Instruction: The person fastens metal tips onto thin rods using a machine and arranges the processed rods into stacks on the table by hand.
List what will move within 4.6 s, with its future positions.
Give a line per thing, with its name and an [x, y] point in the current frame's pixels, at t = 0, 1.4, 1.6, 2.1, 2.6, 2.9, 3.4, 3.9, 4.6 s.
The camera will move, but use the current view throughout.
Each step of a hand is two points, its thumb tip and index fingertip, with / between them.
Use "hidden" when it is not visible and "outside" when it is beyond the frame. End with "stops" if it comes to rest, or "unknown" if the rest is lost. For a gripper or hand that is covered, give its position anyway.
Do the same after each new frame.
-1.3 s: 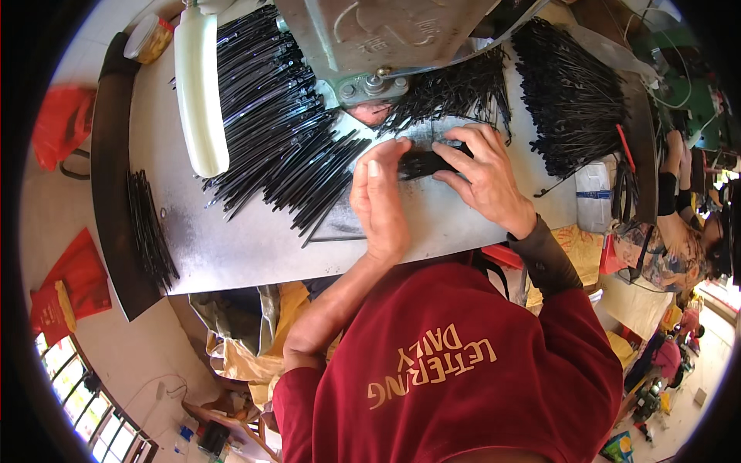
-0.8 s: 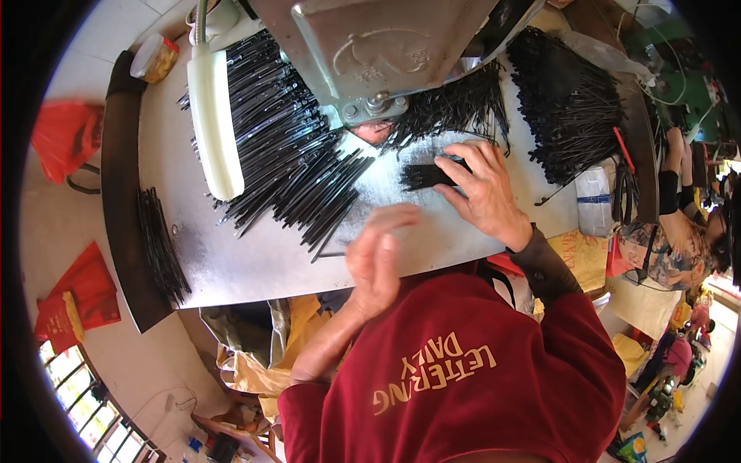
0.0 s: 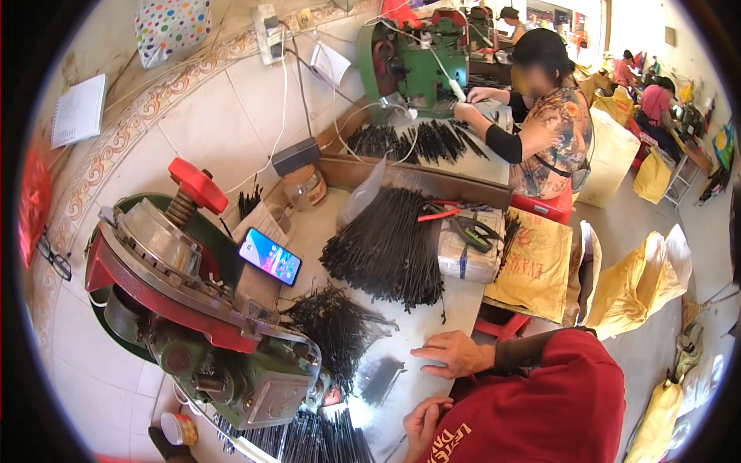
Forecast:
short thin black wire piece: hidden hidden hidden hidden hidden hidden [351, 387] [387, 404] [390, 407]
left hand: [435, 407]/[445, 401] [433, 406]/[439, 401] [433, 406]/[442, 402] [444, 406]/[449, 399] [405, 461]/[397, 458] outside outside/[387, 462] [402, 448]/[392, 444] [392, 452]/[383, 453]
right hand: [426, 369]/[415, 355] [432, 363]/[420, 349] [432, 363]/[421, 350] [435, 350]/[423, 343] [377, 366]/[368, 365] [369, 371]/[368, 370] [352, 378]/[347, 381] [404, 404]/[398, 409] [389, 402]/[385, 405]

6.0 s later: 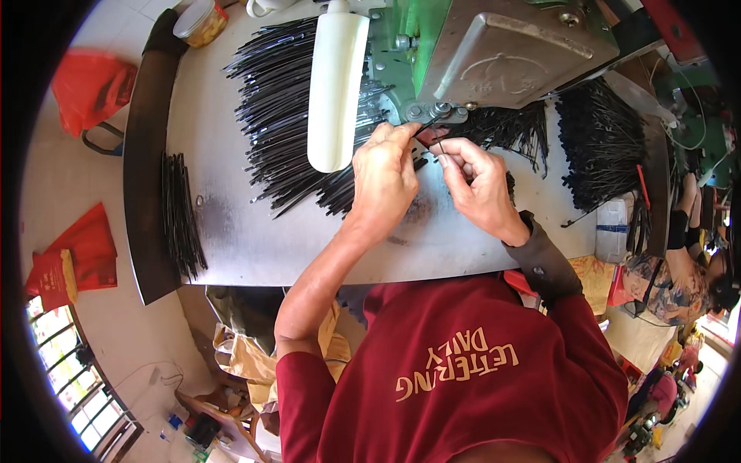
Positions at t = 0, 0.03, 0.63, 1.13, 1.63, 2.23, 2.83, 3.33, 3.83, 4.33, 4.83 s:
thin black rod: [421, 128] [422, 128] [427, 124] hidden hidden hidden [443, 189] [448, 237] [455, 167] [460, 157] [467, 150]
short thin black wire piece: [441, 147] [440, 146] [444, 133] [453, 121] [452, 122] [451, 123] [445, 225] [430, 227] [438, 152] [442, 138] [452, 128]
left hand: [407, 144]/[417, 126] [407, 144]/[417, 126] [407, 145]/[423, 120] [411, 133]/[430, 107] [408, 133]/[430, 105] [411, 138]/[429, 107] [430, 201]/[436, 158] [323, 165]/[325, 155] [392, 139]/[402, 111] [407, 141]/[416, 115] [413, 137]/[428, 113]
right hand: [445, 162]/[437, 153] [444, 160]/[436, 151] [447, 148]/[435, 143] [451, 130]/[440, 132] [451, 135]/[441, 135] [450, 134]/[440, 136] [451, 175]/[440, 173] [462, 231]/[453, 224] [437, 167]/[435, 153] [440, 158]/[438, 144] [449, 148]/[445, 137]

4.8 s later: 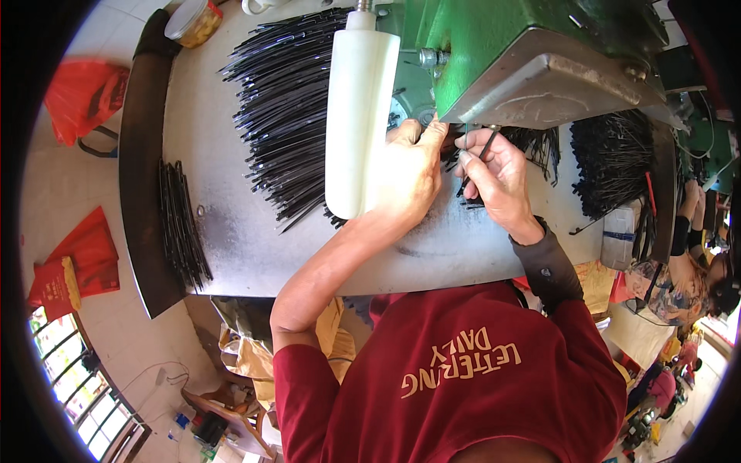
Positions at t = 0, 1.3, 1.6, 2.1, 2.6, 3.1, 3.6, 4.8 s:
thin black rod: [479, 160] [482, 150] [440, 190] stops
left hand: [425, 148]/[441, 123] [418, 156]/[433, 120] [408, 154]/[423, 117] [396, 149]/[410, 109] [392, 147]/[405, 105] [392, 149]/[404, 104] [395, 144]/[405, 106] [402, 144]/[411, 104]
right hand: [461, 159]/[458, 147] [469, 153]/[456, 154] [646, 179]/[613, 115] [679, 137]/[694, 123] [690, 133]/[695, 153] [687, 138]/[691, 156] [693, 144]/[694, 160] [701, 163]/[704, 176]

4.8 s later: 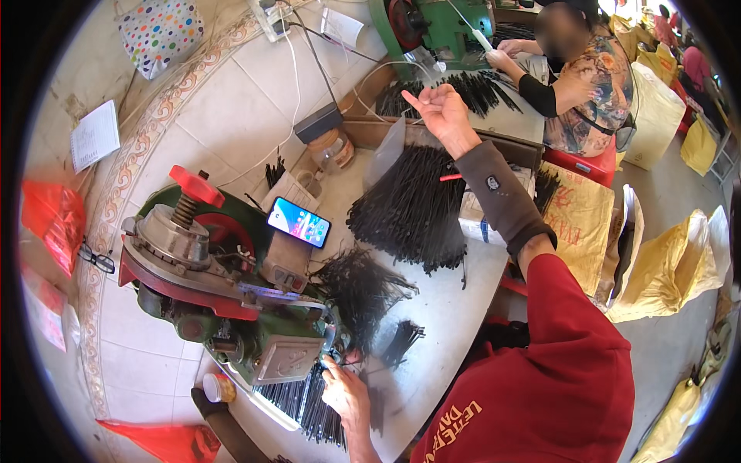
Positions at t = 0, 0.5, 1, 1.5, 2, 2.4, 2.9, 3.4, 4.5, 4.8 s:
right hand: [430, 94]/[441, 94] [424, 102]/[434, 101] [426, 105]/[438, 99] [426, 101]/[434, 96] [449, 93]/[456, 93] [421, 90]/[424, 88] [417, 96]/[419, 95] [403, 130]/[413, 135] [394, 351]/[389, 347] [393, 367]/[384, 361]

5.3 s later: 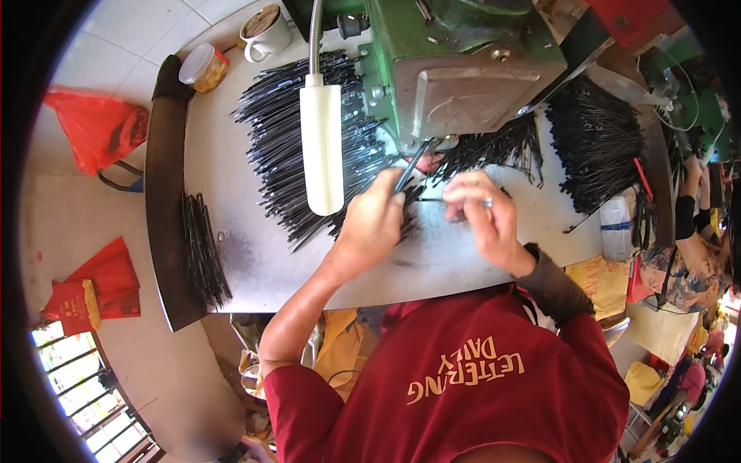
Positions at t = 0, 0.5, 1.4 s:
thin black rod: [446, 200] [433, 179] [428, 176]
long black rod: [410, 168] [400, 178] [399, 180]
left hand: [398, 198]/[399, 167] [378, 211]/[391, 202] [372, 207]/[384, 215]
right hand: [459, 207]/[448, 197] [446, 164]/[428, 174] [439, 162]/[419, 170]

